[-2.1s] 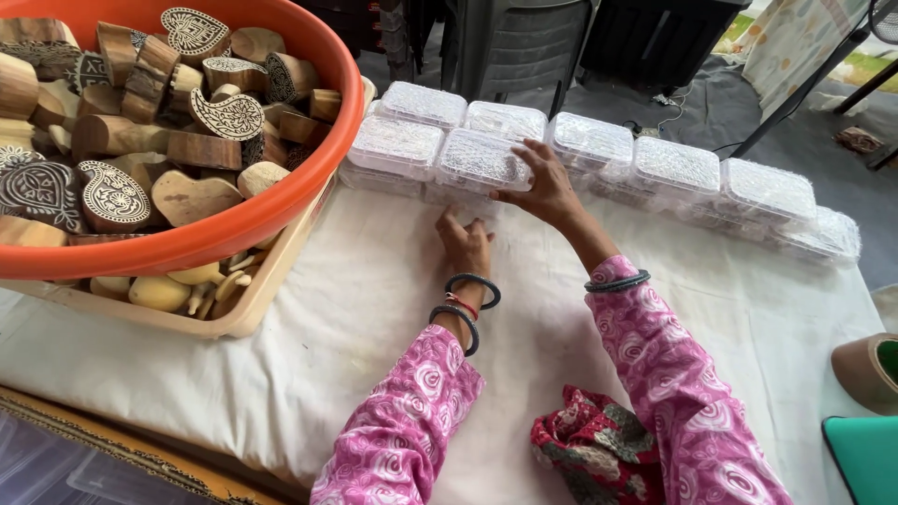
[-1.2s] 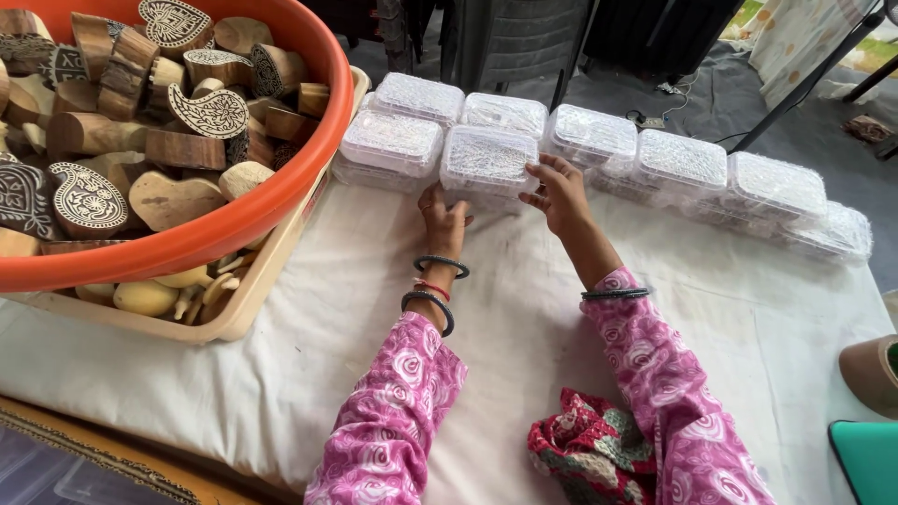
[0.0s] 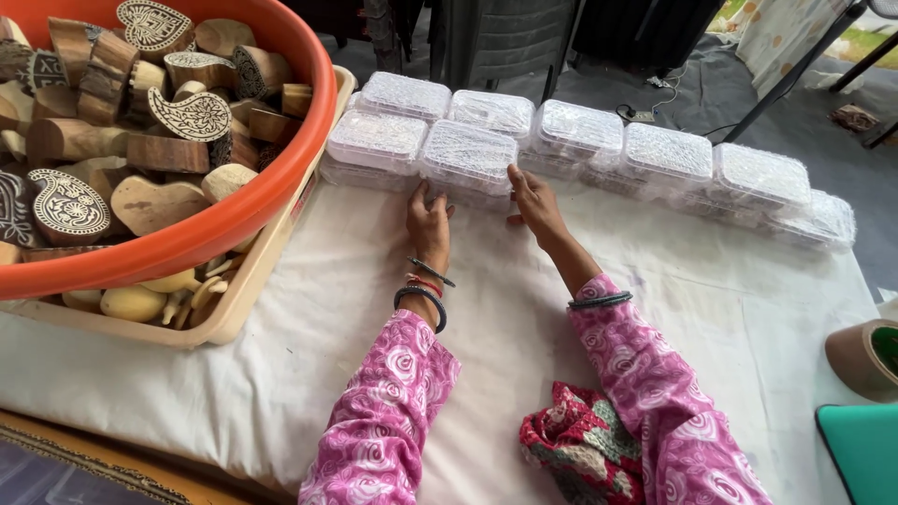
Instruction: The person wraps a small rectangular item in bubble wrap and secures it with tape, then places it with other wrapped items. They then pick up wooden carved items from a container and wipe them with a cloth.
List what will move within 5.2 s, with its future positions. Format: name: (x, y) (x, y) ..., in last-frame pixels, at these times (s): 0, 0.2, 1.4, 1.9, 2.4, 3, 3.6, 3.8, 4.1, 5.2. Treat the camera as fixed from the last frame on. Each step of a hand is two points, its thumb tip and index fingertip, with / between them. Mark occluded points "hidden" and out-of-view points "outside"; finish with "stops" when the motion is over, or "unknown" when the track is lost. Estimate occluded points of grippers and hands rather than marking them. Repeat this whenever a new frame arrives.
red and green knitted cloth: (582, 443) (582, 443) (582, 443) (595, 485) (584, 330) (583, 334) (582, 340) (584, 343) (580, 340) (655, 285)
left hand: (439, 193)/(427, 180) (438, 196)/(431, 189) (523, 215)/(516, 184) (537, 304)/(534, 284) (530, 317)/(529, 295) (152, 61)/(114, 49) (94, 97)/(99, 20) (102, 99)/(115, 39) outside (591, 356)/(601, 265)
right hand: (513, 165)/(508, 172) (541, 177)/(531, 181) (588, 327)/(580, 315) outside/(536, 450) (586, 328)/(592, 291) (585, 329)/(592, 291) (582, 330)/(590, 293) (583, 332)/(589, 294) (582, 331)/(586, 293) (690, 275)/(699, 258)

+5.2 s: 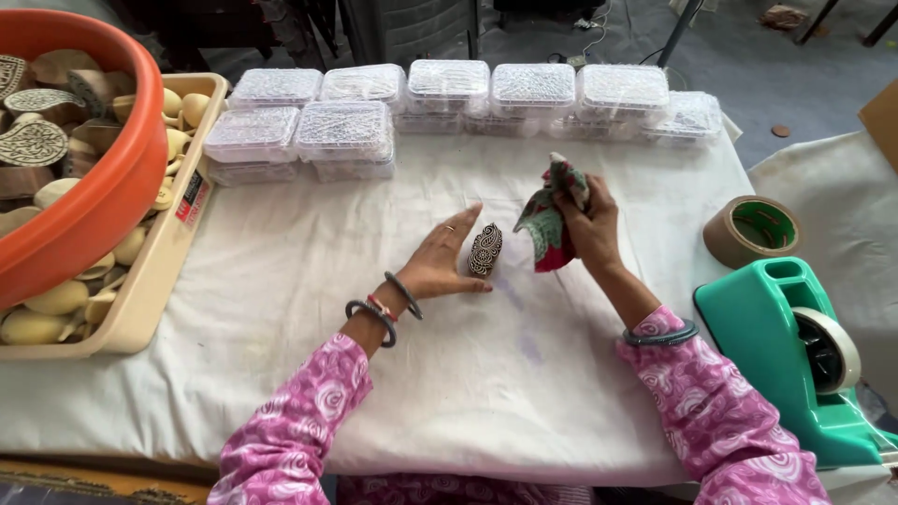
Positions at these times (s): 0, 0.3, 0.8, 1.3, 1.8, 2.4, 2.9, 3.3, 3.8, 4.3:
red and green knitted cloth: (551, 213) (537, 233) (518, 246) (504, 262) (500, 272) (492, 277) (487, 275) (500, 264) (515, 252) (528, 245)
spiral-carved wooden printing block: (484, 251) (482, 252) (476, 259) (479, 244) (478, 235) (477, 225) (484, 226) (484, 243) (484, 265) (466, 215)
left hand: (488, 289)/(476, 203) (488, 294)/(489, 201) (484, 294)/(489, 203) (484, 298)/(494, 199) (488, 256)/(486, 190) (482, 251)/(458, 182) (487, 257)/(469, 187) (500, 296)/(486, 197) (509, 291)/(492, 194) (486, 247)/(459, 185)
right hand: (556, 193)/(562, 176) (541, 206)/(541, 185) (518, 219)/(511, 198) (495, 250)/(491, 224) (504, 257)/(488, 233) (497, 270)/(477, 246) (496, 275)/(471, 251) (511, 254)/(491, 222) (526, 236)/(510, 211) (526, 222)/(521, 206)

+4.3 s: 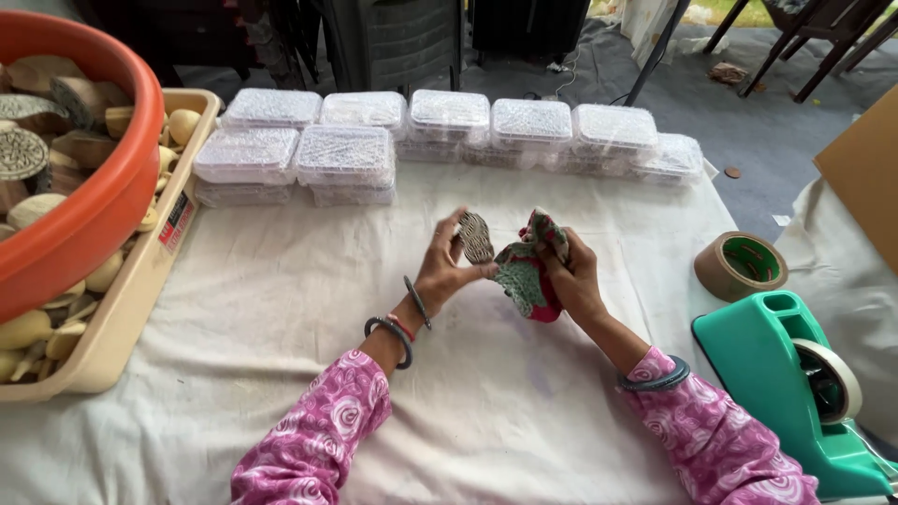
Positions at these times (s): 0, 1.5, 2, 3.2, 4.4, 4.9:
red and green knitted cloth: (532, 269) (542, 257) (526, 268) (501, 287) (486, 295) (525, 272)
spiral-carved wooden printing block: (474, 238) (509, 251) (497, 245) (494, 233) (483, 251) (499, 268)
left hand: (496, 272)/(467, 207) (517, 273)/(508, 230) (507, 262)/(492, 227) (480, 238)/(485, 248) (466, 230)/(494, 232) (492, 244)/(498, 242)
right hand: (536, 248)/(531, 231) (543, 235)/(540, 222) (530, 257)/(524, 227) (510, 285)/(494, 259) (493, 312)/(475, 280) (527, 243)/(517, 243)

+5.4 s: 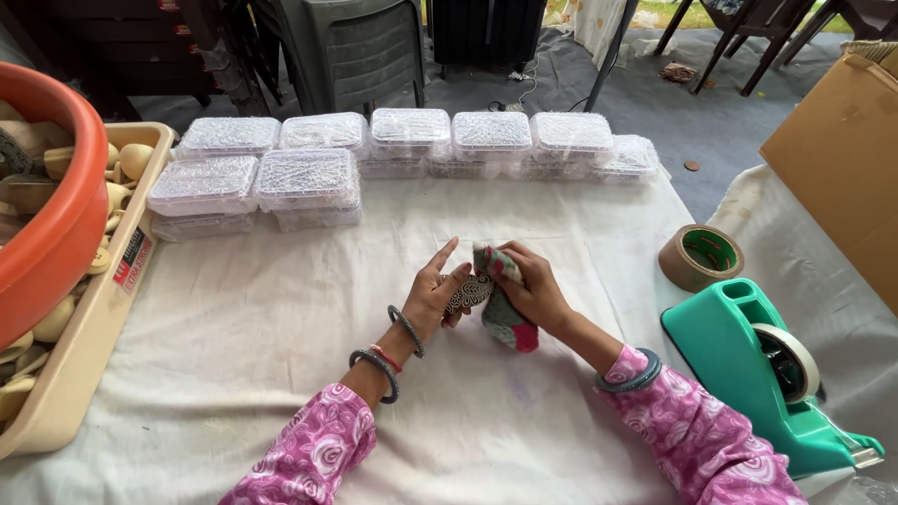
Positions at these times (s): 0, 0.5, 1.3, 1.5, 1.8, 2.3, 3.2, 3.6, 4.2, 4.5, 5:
red and green knitted cloth: (504, 297) (491, 302) (497, 291) (501, 293) (523, 274) (501, 287) (486, 285) (483, 297) (478, 297) (486, 303) (462, 294)
spiral-carved wooden printing block: (470, 292) (456, 268) (463, 279) (469, 286) (482, 290) (456, 258) (464, 278) (441, 245) (455, 249) (467, 257) (460, 255)
left hand: (467, 265)/(455, 239) (443, 255)/(457, 244) (450, 261)/(467, 258) (463, 267)/(481, 266) (484, 282)/(476, 249) (453, 263)/(445, 247) (478, 288)/(462, 250) (438, 252)/(439, 239) (448, 264)/(450, 244) (451, 252)/(471, 254) (430, 245)/(465, 236)
right hand: (491, 271)/(485, 267) (481, 279)/(479, 258) (493, 270)/(497, 252) (481, 275)/(487, 263) (511, 246)/(507, 250) (483, 285)/(487, 259) (499, 295)/(479, 264) (495, 302)/(473, 278) (485, 306)/(475, 287) (478, 304)/(470, 286) (482, 320)/(465, 295)

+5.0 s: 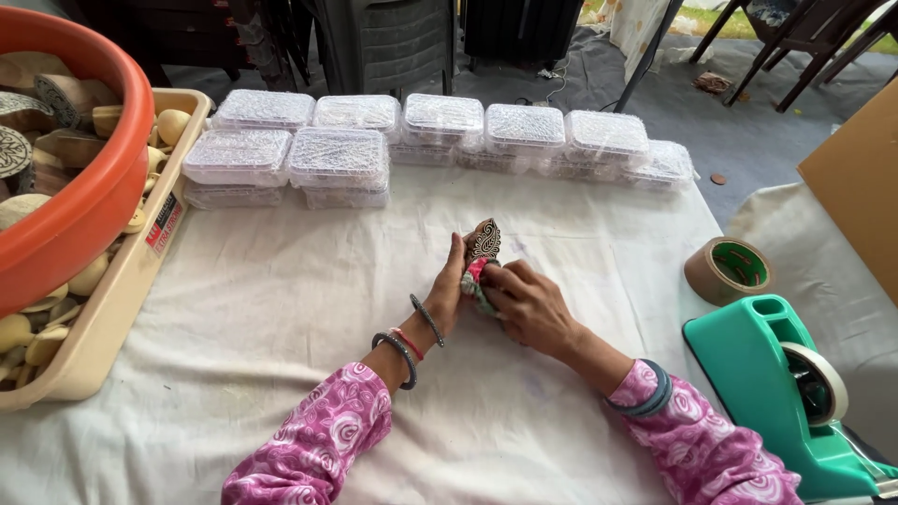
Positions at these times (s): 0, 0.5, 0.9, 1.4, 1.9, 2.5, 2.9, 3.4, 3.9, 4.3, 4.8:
red and green knitted cloth: (481, 285) (485, 284) (519, 280) (489, 307) (507, 289) (506, 283) (503, 295) (493, 296) (498, 291) (501, 288) (511, 299)
spiral-carved wooden printing block: (483, 245) (479, 246) (485, 267) (474, 249) (482, 261) (485, 271) (472, 254) (471, 252) (475, 258) (472, 242) (493, 247)
left hand: (453, 233)/(488, 227) (456, 231)/(488, 246) (474, 241)/(498, 269) (452, 236)/(481, 240) (487, 248)/(494, 252) (473, 240)/(495, 275) (461, 231)/(483, 245) (454, 226)/(482, 247) (464, 234)/(480, 247) (466, 236)/(459, 229) (494, 257)/(489, 217)
right hand: (500, 313)/(485, 286) (502, 310)/(482, 291) (516, 258)/(509, 247) (496, 309)/(485, 285) (505, 276)/(499, 253) (519, 274)/(512, 253) (507, 304)/(493, 282) (508, 295)/(497, 272) (511, 285)/(504, 261) (504, 291)/(501, 264) (508, 268)/(503, 264)

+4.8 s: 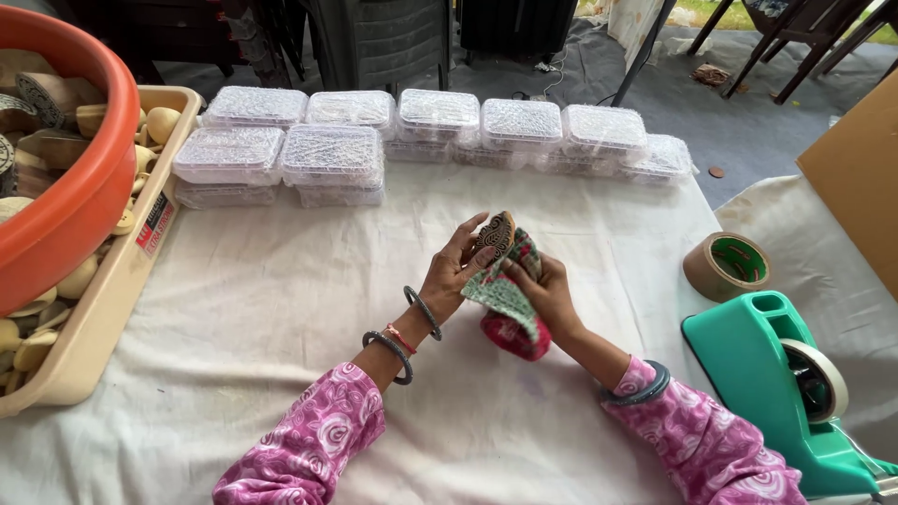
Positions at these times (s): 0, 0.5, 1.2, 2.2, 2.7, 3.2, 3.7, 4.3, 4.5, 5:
red and green knitted cloth: (511, 295) (508, 263) (487, 276) (536, 263) (528, 263) (526, 270) (515, 273) (515, 273) (508, 273) (516, 268)
spiral-carved wooden printing block: (492, 243) (488, 254) (497, 240) (504, 259) (494, 258) (498, 261) (498, 254) (499, 255) (496, 254) (488, 252)
left hand: (494, 253)/(488, 213) (506, 283)/(496, 219) (491, 275)/(478, 224) (516, 285)/(495, 230) (491, 270)/(481, 222) (497, 275)/(480, 220) (485, 272)/(480, 214) (490, 271)/(493, 217) (481, 268)/(481, 209) (478, 242)/(480, 232)
right hand: (508, 264)/(502, 260) (511, 268)/(507, 233) (522, 291)/(499, 260) (537, 246)/(529, 230) (541, 251)/(534, 228) (533, 256)/(525, 232) (529, 268)/(516, 242) (529, 271)/(513, 243) (516, 285)/(503, 264) (496, 276)/(503, 231)

